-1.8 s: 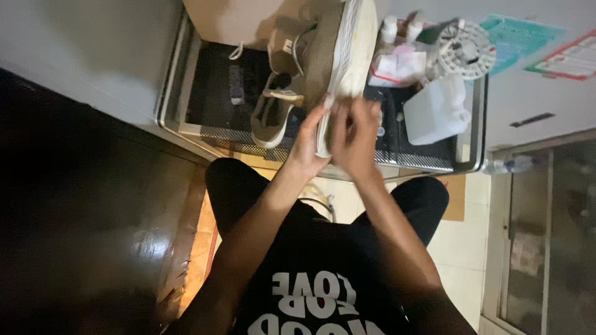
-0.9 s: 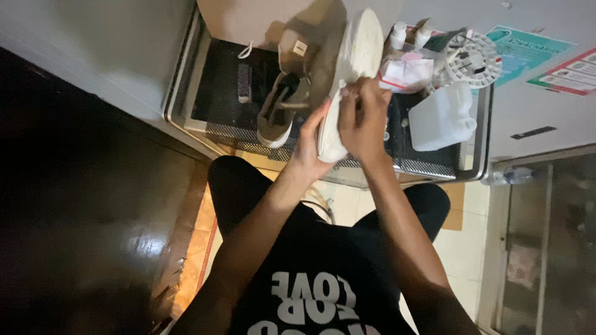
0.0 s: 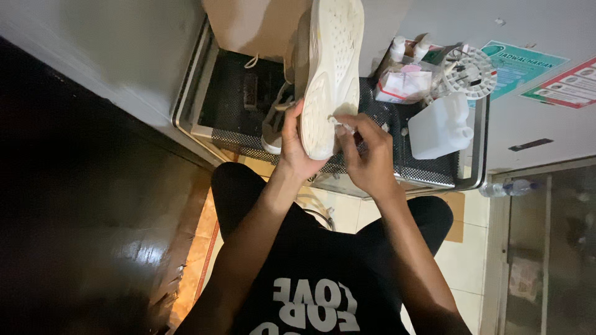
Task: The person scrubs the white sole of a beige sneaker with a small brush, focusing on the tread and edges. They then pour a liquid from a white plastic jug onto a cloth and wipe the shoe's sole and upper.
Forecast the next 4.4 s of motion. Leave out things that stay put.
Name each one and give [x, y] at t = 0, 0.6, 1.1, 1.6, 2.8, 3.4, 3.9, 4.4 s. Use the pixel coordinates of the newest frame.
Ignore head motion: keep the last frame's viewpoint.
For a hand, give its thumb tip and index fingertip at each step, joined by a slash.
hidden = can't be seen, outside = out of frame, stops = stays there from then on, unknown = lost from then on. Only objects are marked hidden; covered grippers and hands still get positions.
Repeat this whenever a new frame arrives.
beige sneaker with white sole: [328, 73] [329, 70] [356, 90] [353, 93] [356, 98] [347, 95] [344, 99] [354, 92]
small used cotton wad: [339, 124] [350, 110] [364, 120] hidden hidden hidden hidden hidden
left hand: [305, 102]/[331, 97] [311, 112]/[333, 101] [327, 122]/[351, 118] [324, 120]/[347, 117] [325, 125]/[345, 124] [316, 116]/[339, 114] [316, 113]/[338, 109] [328, 112]/[351, 113]
right hand: [341, 131]/[337, 124] [345, 138]/[345, 127] [360, 127]/[366, 120] [356, 141]/[356, 144] [370, 112]/[372, 116] [352, 137]/[351, 140] [336, 156]/[335, 154] [366, 109]/[369, 111]

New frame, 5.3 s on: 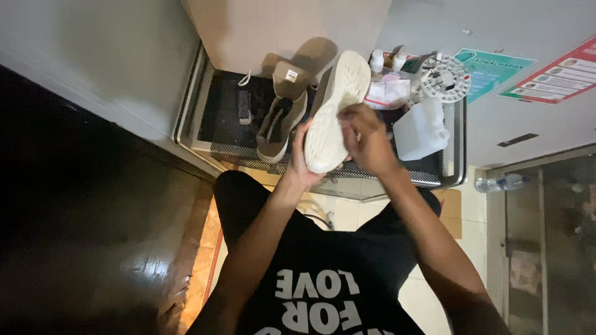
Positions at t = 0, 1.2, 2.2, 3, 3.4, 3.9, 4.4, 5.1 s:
beige sneaker with white sole: [335, 110] [336, 103] [331, 101] [342, 102] [339, 104] [345, 97] [345, 92] [337, 90]
small used cotton wad: hidden hidden [325, 158] [328, 154] [347, 138] [370, 118] [368, 124] [365, 133]
left hand: [313, 123]/[338, 128] [312, 117]/[335, 123] [313, 117]/[333, 119] [321, 121]/[339, 125] [320, 116]/[336, 116] [324, 126]/[341, 125] [319, 123]/[341, 123] [312, 139]/[326, 122]
right hand: [343, 128]/[338, 125] [346, 134]/[348, 130] [323, 165]/[324, 163] [325, 161]/[328, 161] [342, 142]/[332, 141] [366, 112]/[365, 114] [367, 115]/[362, 122] [358, 120]/[356, 126]

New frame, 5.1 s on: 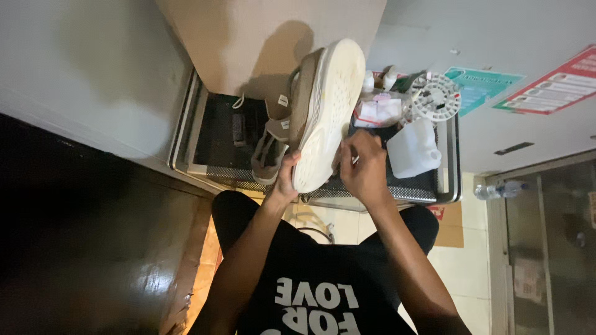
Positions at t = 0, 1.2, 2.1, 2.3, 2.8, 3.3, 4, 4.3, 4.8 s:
beige sneaker with white sole: [326, 112] [326, 113] [326, 105] [330, 103] [313, 104] [323, 105] [330, 104] [336, 105] [340, 105]
small used cotton wad: [353, 159] [354, 150] [361, 152] [354, 157] [337, 168] [348, 158] [355, 152] [359, 151] [366, 149]
left hand: [303, 161]/[317, 143] [311, 176]/[317, 145] [300, 163]/[324, 145] [309, 158]/[318, 153] [286, 151]/[305, 131] [307, 160]/[323, 142] [320, 161]/[328, 142] [326, 164]/[329, 156] [327, 166]/[330, 162]
right hand: [346, 146]/[343, 152] [351, 150]/[347, 151] [354, 148]/[358, 150] [345, 157]/[346, 165] [329, 169]/[334, 171] [342, 159]/[341, 160] [355, 153]/[353, 160] [354, 150]/[356, 157] [361, 147]/[364, 152]

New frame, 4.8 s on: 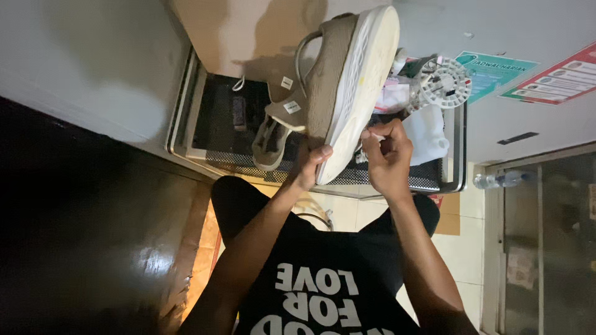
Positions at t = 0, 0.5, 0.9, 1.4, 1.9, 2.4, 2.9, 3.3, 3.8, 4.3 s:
beige sneaker with white sole: [346, 89] [343, 90] [333, 87] [315, 81] [325, 107] [321, 110] [325, 114] [326, 114] [325, 115] [329, 129]
small used cotton wad: [373, 136] [369, 135] [386, 133] [333, 160] [369, 138] hidden hidden hidden hidden hidden
pile of used cotton scraps: hidden hidden [363, 147] [363, 147] [363, 147] [368, 142] [364, 142] [358, 133] [353, 124] [366, 131]
left hand: [331, 153]/[334, 149] [321, 146]/[329, 134] [300, 127]/[332, 124] [298, 125]/[320, 112] [335, 145]/[306, 135] [329, 145]/[301, 140] [331, 146]/[303, 141] [332, 148]/[305, 142] [334, 153]/[305, 142] [360, 149]/[354, 137]
right hand: [368, 134]/[371, 139] [365, 134]/[366, 141] [384, 138]/[392, 137] [330, 168]/[332, 167] [364, 146]/[366, 141] [355, 164]/[354, 155] [368, 143]/[363, 138] [356, 142]/[354, 143] [355, 128]/[353, 124] [372, 120]/[366, 122]

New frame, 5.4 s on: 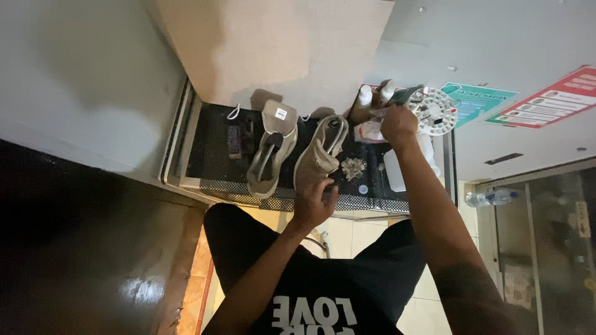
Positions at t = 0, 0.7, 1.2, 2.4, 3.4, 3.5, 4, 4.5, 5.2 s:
white cotton pad: hidden hidden [392, 152] [430, 166] [426, 145] [431, 149] [458, 165] [437, 158] [469, 165]
white plastic jug: [402, 167] [402, 167] [402, 167] [402, 167] [402, 167] [402, 167] [402, 167] [402, 167] [421, 167]
plastic bag of cotton pads: [372, 128] [382, 123] [390, 126] [394, 127] [390, 124] stops
left hand: [337, 193]/[335, 186] [376, 159]/[369, 148] [388, 157]/[383, 153] [386, 122]/[382, 130] [417, 155]/[423, 152] [428, 159]/[430, 157] [459, 175]/[457, 170] [427, 165]/[431, 161] [418, 170]/[419, 153]
right hand: [389, 125]/[392, 125] [399, 116]/[398, 117] [395, 153]/[397, 152] [441, 168]/[440, 168] [429, 146]/[418, 145] [434, 150]/[423, 148] [462, 170]/[461, 168] [442, 168]/[444, 169] [464, 176]/[467, 165]

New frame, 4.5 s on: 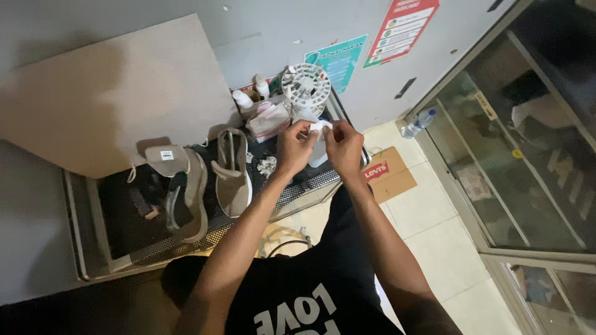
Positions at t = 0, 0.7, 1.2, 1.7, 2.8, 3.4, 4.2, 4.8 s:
white cotton pad: [319, 127] [346, 120] [344, 130] [342, 140] [310, 144] [306, 146] [305, 137] [306, 145]
white plastic jug: [317, 149] [314, 139] [318, 135] [309, 132] [273, 138] [268, 134] [278, 134] [266, 135]
left hand: [315, 136]/[317, 131] [311, 144]/[304, 129] [304, 139]/[328, 140] [312, 134]/[320, 139] [286, 133]/[267, 144] [287, 133]/[256, 145] [264, 140]/[284, 144] [278, 134]/[251, 144]
right hand: [328, 133]/[329, 132] [347, 131]/[344, 120] [333, 160]/[327, 145] [341, 150]/[343, 139] [312, 151]/[311, 149] [309, 151]/[304, 153] [311, 144]/[306, 145] [306, 154]/[307, 148]

